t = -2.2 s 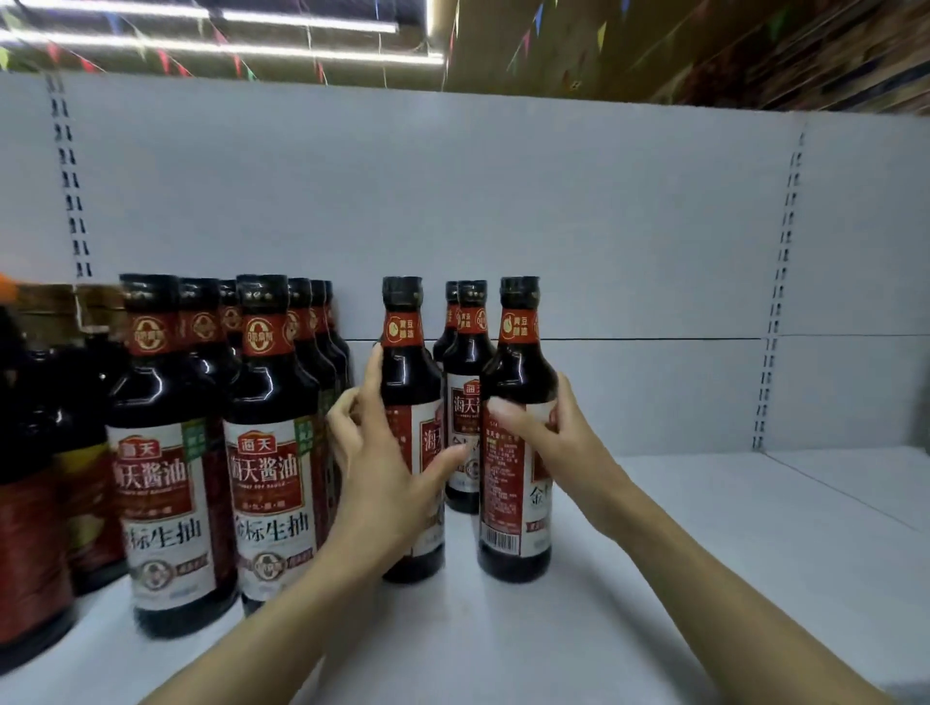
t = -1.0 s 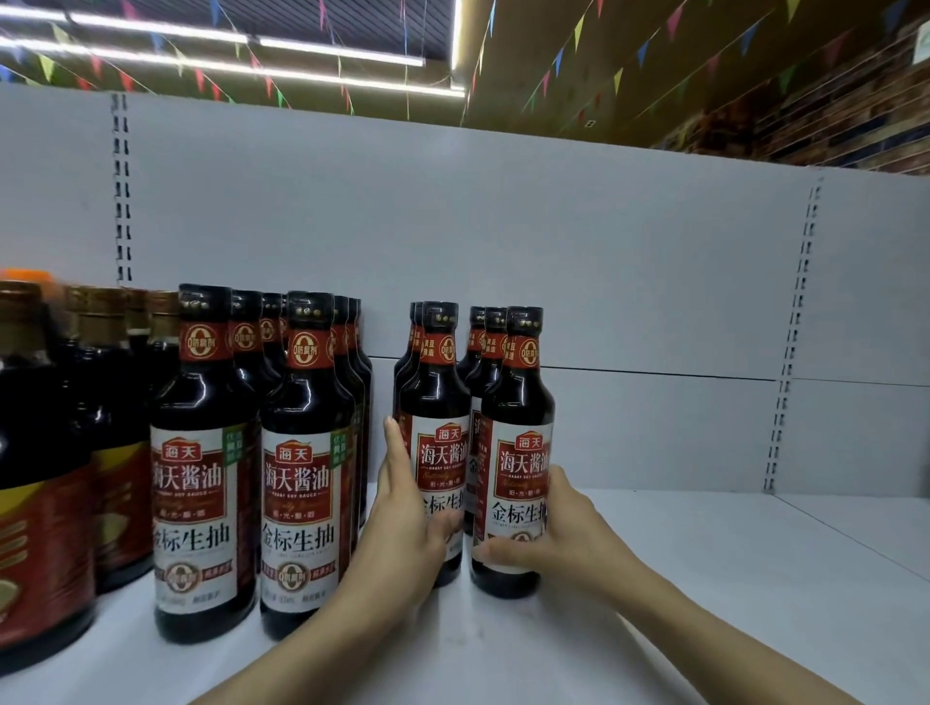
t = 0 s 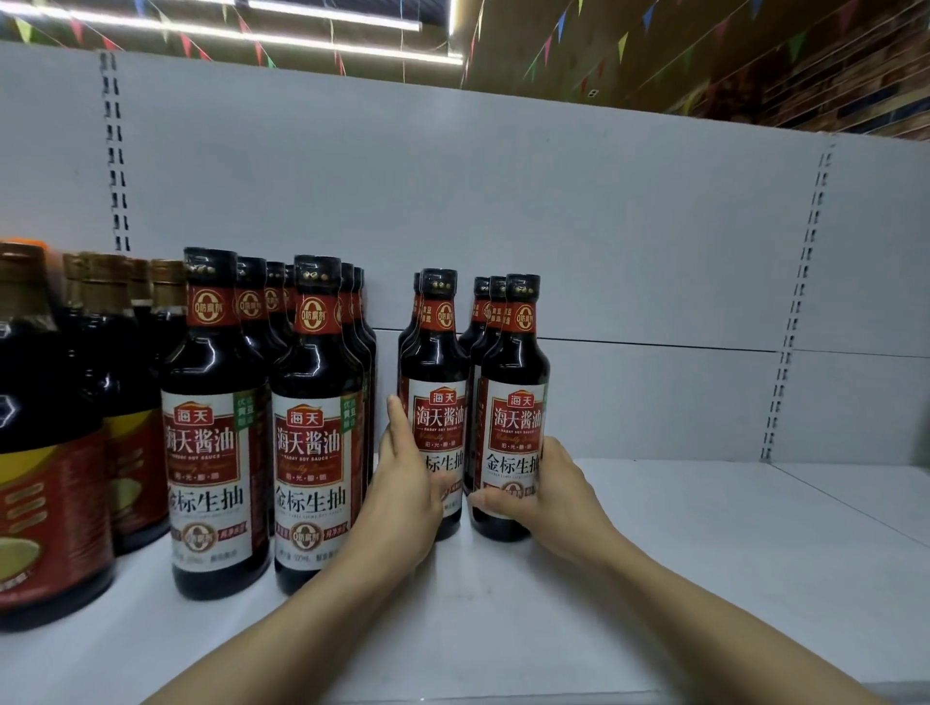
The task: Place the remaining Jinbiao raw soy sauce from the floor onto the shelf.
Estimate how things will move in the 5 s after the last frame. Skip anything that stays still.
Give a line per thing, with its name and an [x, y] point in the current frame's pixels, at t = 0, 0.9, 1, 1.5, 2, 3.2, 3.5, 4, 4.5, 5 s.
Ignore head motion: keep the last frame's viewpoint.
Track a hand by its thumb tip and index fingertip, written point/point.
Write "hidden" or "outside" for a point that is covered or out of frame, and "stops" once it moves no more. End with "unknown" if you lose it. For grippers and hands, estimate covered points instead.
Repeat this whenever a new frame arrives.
left hand: [452, 464]/[389, 383] [523, 477]/[501, 445] [544, 505]/[530, 480] outside unknown
right hand: [459, 498]/[497, 455] [591, 474]/[586, 426] [613, 513]/[595, 451] outside unknown

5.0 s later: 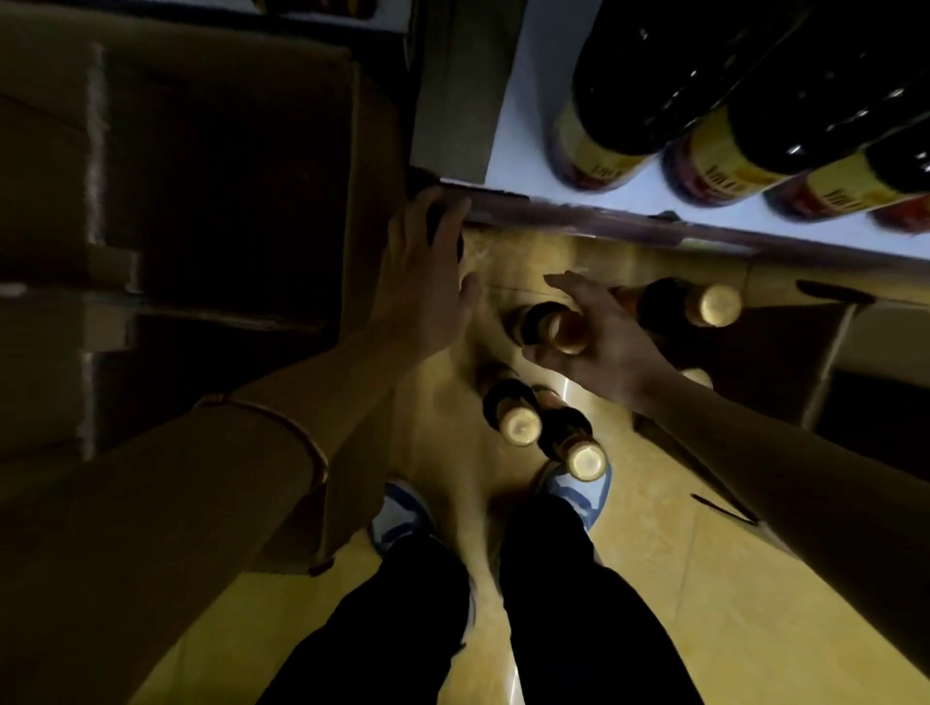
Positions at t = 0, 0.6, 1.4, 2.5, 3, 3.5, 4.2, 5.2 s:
black-capped soy sauce bottle with red and white label: [442, 228] [445, 246] [459, 416] hidden hidden hidden hidden hidden
gold-capped soy sauce bottle with yellow label: [549, 327] [548, 329] outside hidden hidden hidden hidden hidden
left hand: [476, 270]/[458, 197] [480, 266]/[466, 235] [699, 405]/[628, 440] unknown
right hand: [528, 350]/[543, 273] [513, 346]/[531, 294] outside unknown

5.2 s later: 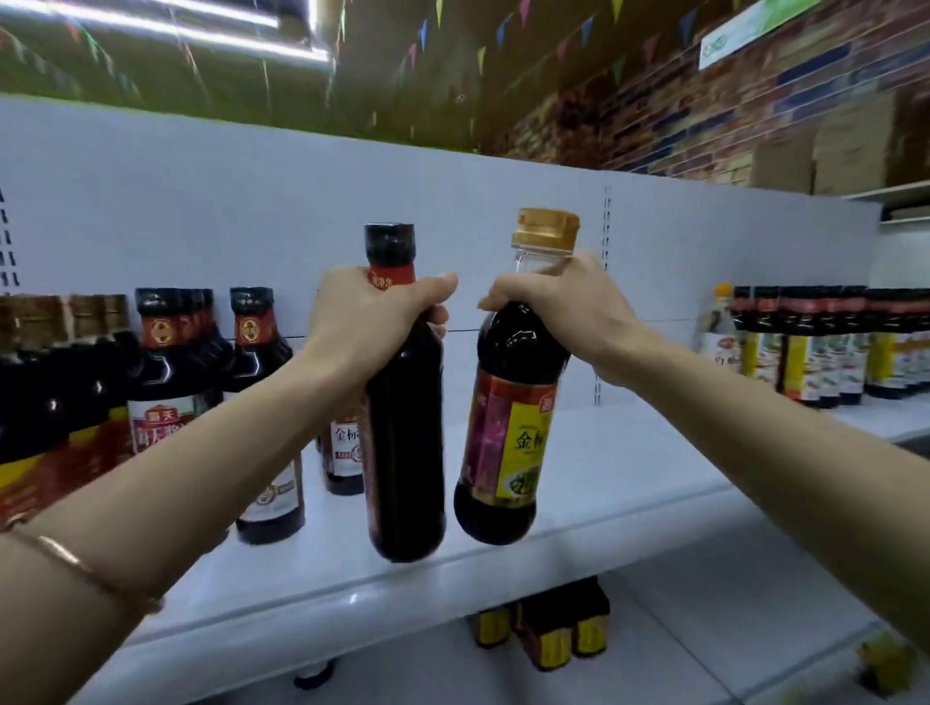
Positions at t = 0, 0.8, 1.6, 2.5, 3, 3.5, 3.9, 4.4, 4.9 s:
black-capped soy sauce bottle with red and white label: [403, 400] [397, 404] [429, 407] [406, 415] [388, 414] [362, 409] [353, 408] stops
gold-capped soy sauce bottle with yellow label: [516, 381] [467, 404] [466, 404] [472, 403] [473, 403] [473, 403] [472, 403] [491, 399] [484, 387]
left hand: [454, 276]/[444, 306] [427, 319]/[396, 322] [452, 327]/[437, 325] [435, 448]/[411, 395] [437, 461]/[359, 408] [379, 454]/[355, 407] [371, 455]/[345, 407] [494, 461]/[461, 413] [507, 428]/[481, 395]
right hand: [480, 297]/[492, 309] [440, 339]/[452, 358] [447, 333]/[446, 349] [454, 356]/[467, 352] [452, 359]/[468, 353] [454, 363]/[470, 352] [447, 383]/[469, 351] [476, 402]/[493, 345] [492, 393]/[491, 335]

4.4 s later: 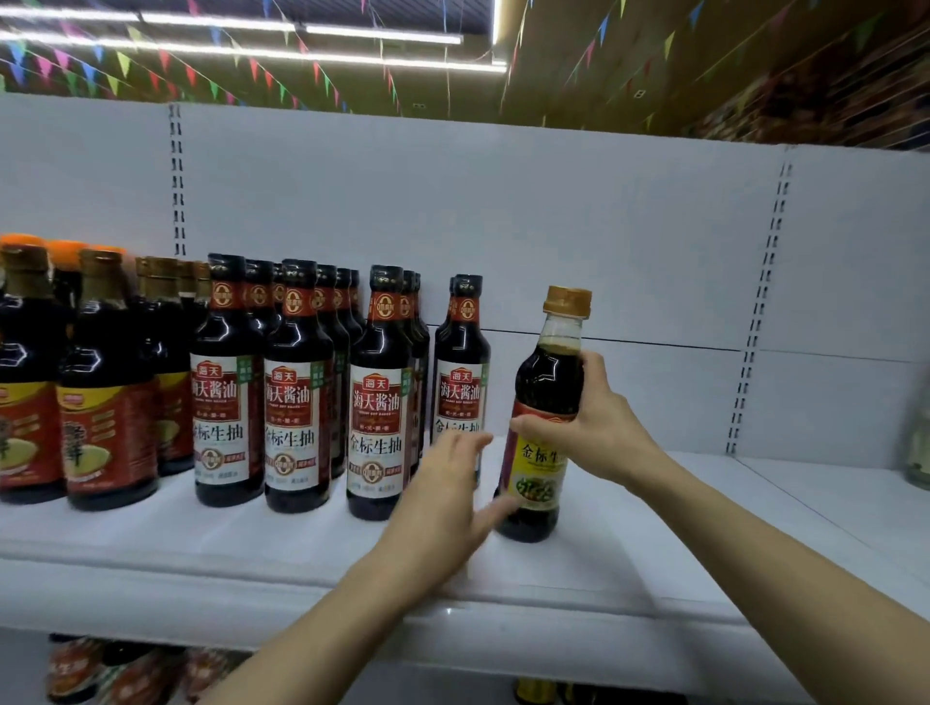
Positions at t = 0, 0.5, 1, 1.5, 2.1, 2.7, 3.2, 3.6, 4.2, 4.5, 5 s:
gold-capped soy sauce bottle with yellow label: [545, 417] [555, 403] [524, 380] [519, 376] [516, 382] [516, 382] [516, 382] hidden hidden hidden hidden
left hand: [520, 492]/[496, 425] [569, 456]/[547, 411] [532, 420]/[518, 400] [508, 398]/[509, 401] [549, 450]/[532, 425] [504, 563]/[518, 552] outside unknown
right hand: [513, 416]/[554, 352] [552, 411]/[568, 343] [524, 388]/[537, 363] [517, 385]/[539, 369] [545, 384]/[552, 379] [536, 493]/[522, 488] outside unknown

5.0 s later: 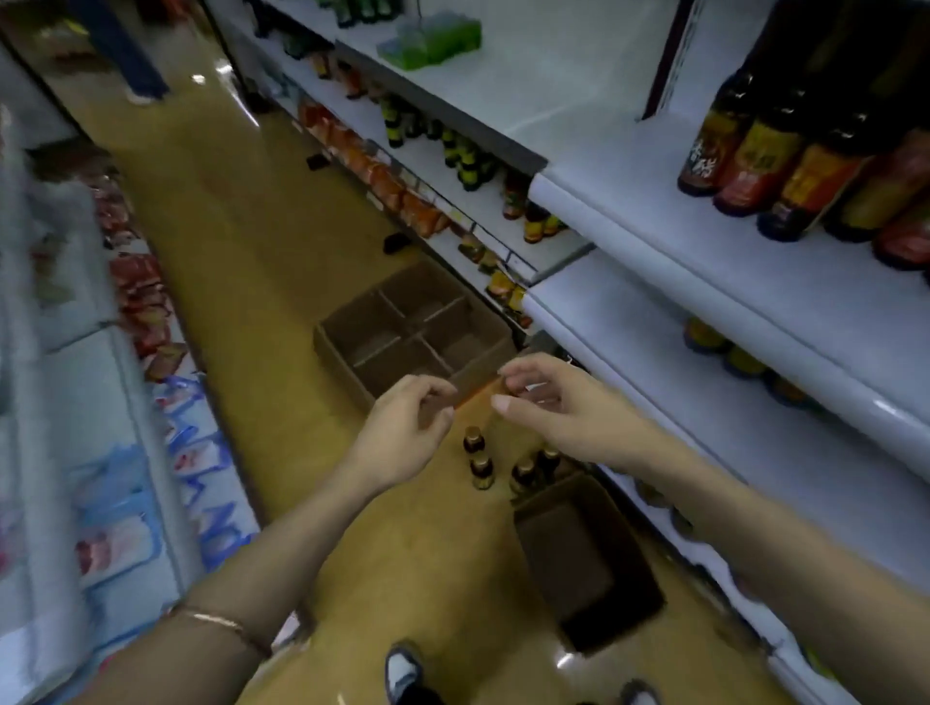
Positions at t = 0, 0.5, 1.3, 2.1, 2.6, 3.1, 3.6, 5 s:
gold-capped soy sauce bottle with yellow label: [474, 443] [474, 443] [474, 443] [467, 449] [460, 426] [506, 301] [654, 258] hidden
gold-capped soy sauce bottle with yellow label: [481, 470] [481, 470] [481, 470] [477, 480] [495, 455] [553, 375] [744, 361] hidden
left hand: [452, 405]/[456, 388] [474, 392]/[489, 381] [466, 450]/[482, 425] [476, 458]/[480, 443] [469, 438]/[473, 426] [523, 312]/[537, 306] [807, 200]/[759, 272] unknown
right hand: [492, 393]/[494, 364] [499, 383]/[521, 375] [463, 455]/[488, 438] [462, 472]/[481, 464] [475, 444]/[499, 432] [523, 327]/[552, 360] [739, 137]/[796, 276] unknown

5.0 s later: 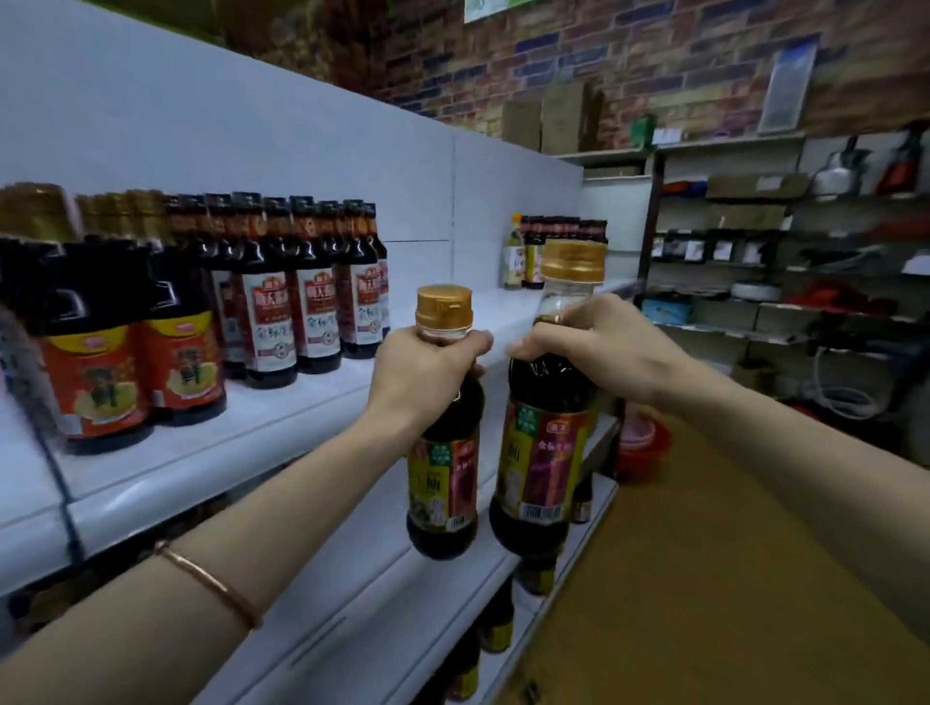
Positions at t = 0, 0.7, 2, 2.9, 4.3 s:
gold-capped soy sauce bottle with yellow label: [445, 424] [501, 272] [426, 270] [401, 274] [374, 272]
gold-capped soy sauce bottle with yellow label: [549, 403] [538, 259] [440, 267] [429, 268] [394, 263]
left hand: [488, 331]/[480, 356] [519, 217]/[518, 229] [428, 233]/[414, 232] [438, 290]/[390, 300] [399, 301]/[367, 291]
right hand: [504, 337]/[520, 367] [523, 219]/[524, 235] [428, 240]/[427, 248] [426, 241]/[409, 240] [399, 260]/[384, 238]

